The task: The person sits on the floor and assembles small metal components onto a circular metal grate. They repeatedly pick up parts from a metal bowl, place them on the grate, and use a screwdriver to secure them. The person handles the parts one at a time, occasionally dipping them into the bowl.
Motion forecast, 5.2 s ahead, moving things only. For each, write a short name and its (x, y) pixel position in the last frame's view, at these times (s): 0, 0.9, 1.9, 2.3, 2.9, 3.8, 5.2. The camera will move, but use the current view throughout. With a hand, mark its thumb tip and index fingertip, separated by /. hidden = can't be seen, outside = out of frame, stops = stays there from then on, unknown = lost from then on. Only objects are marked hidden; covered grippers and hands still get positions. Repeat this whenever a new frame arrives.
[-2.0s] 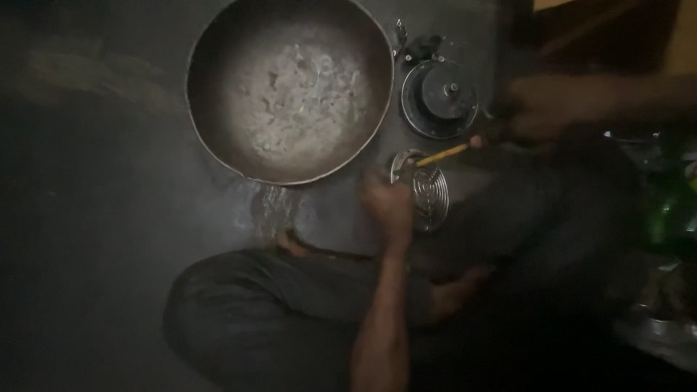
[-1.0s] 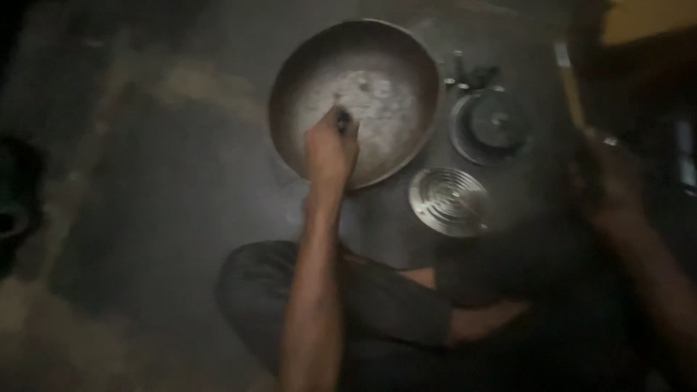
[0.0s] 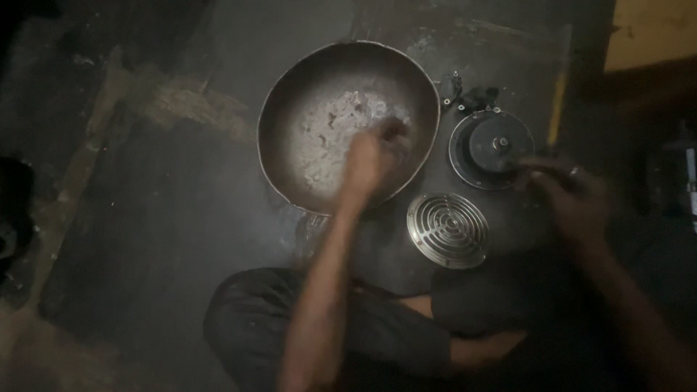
yellow-shafted screwdriver with green handle: (553, 128) (495, 141) (507, 132) (503, 135) (503, 135) (473, 151) (387, 182)
small silver wrench: hidden hidden (295, 166) (297, 160) (303, 155) (312, 148) (394, 272)
left hand: (401, 144)/(402, 127) (356, 137)/(362, 141) (332, 139)/(332, 135) (338, 135)/(343, 129) (346, 118)/(351, 110) (349, 113)/(355, 105) (390, 220)/(392, 221)
right hand: (532, 171)/(525, 155) (489, 193)/(486, 183) (502, 181)/(502, 171) (501, 182)/(499, 171) (500, 181)/(497, 171) (476, 195)/(473, 190) (418, 217)/(406, 202)

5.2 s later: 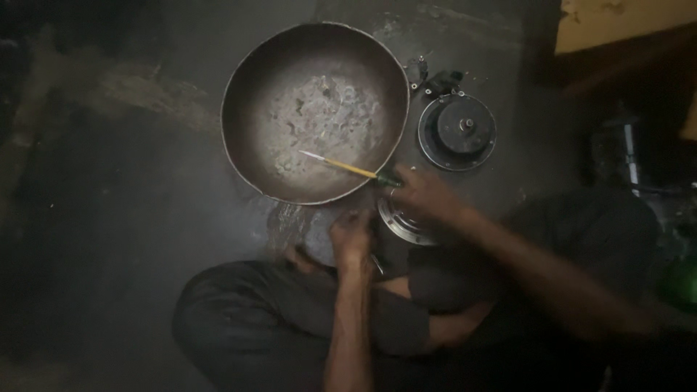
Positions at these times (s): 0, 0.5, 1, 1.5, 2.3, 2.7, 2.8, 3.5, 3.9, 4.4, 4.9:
yellow-shafted screwdriver with green handle: (363, 173) (374, 175) (378, 175) (382, 179) (390, 180) (387, 181) (385, 180) (391, 186) (394, 187) stops
circular metal grate: (414, 211) (416, 213) (419, 214) (420, 216) (422, 218) (420, 218) (421, 218) (424, 219) stops
small silver wrench: (376, 261) (378, 266) (379, 258) (388, 254) (391, 259) (390, 260) (390, 260) (393, 266) (394, 267) stops
left hand: (369, 211)/(370, 211) (372, 210)/(371, 209) (378, 213)/(375, 206) (381, 212)/(379, 202) (387, 216)/(380, 205) (384, 217)/(379, 206) (383, 219)/(380, 207) (388, 223)/(389, 213) (388, 226)/(386, 217) (396, 228)/(392, 218) (395, 229)/(396, 218)
right hand: (396, 206)/(383, 192) (390, 215)/(380, 196) (385, 228)/(383, 197) (392, 222)/(384, 201) (398, 222)/(396, 206) (400, 225)/(391, 209) (397, 227)/(391, 210) (404, 230)/(397, 216) (411, 230)/(400, 215) (415, 222)/(409, 212) (414, 222)/(409, 212)

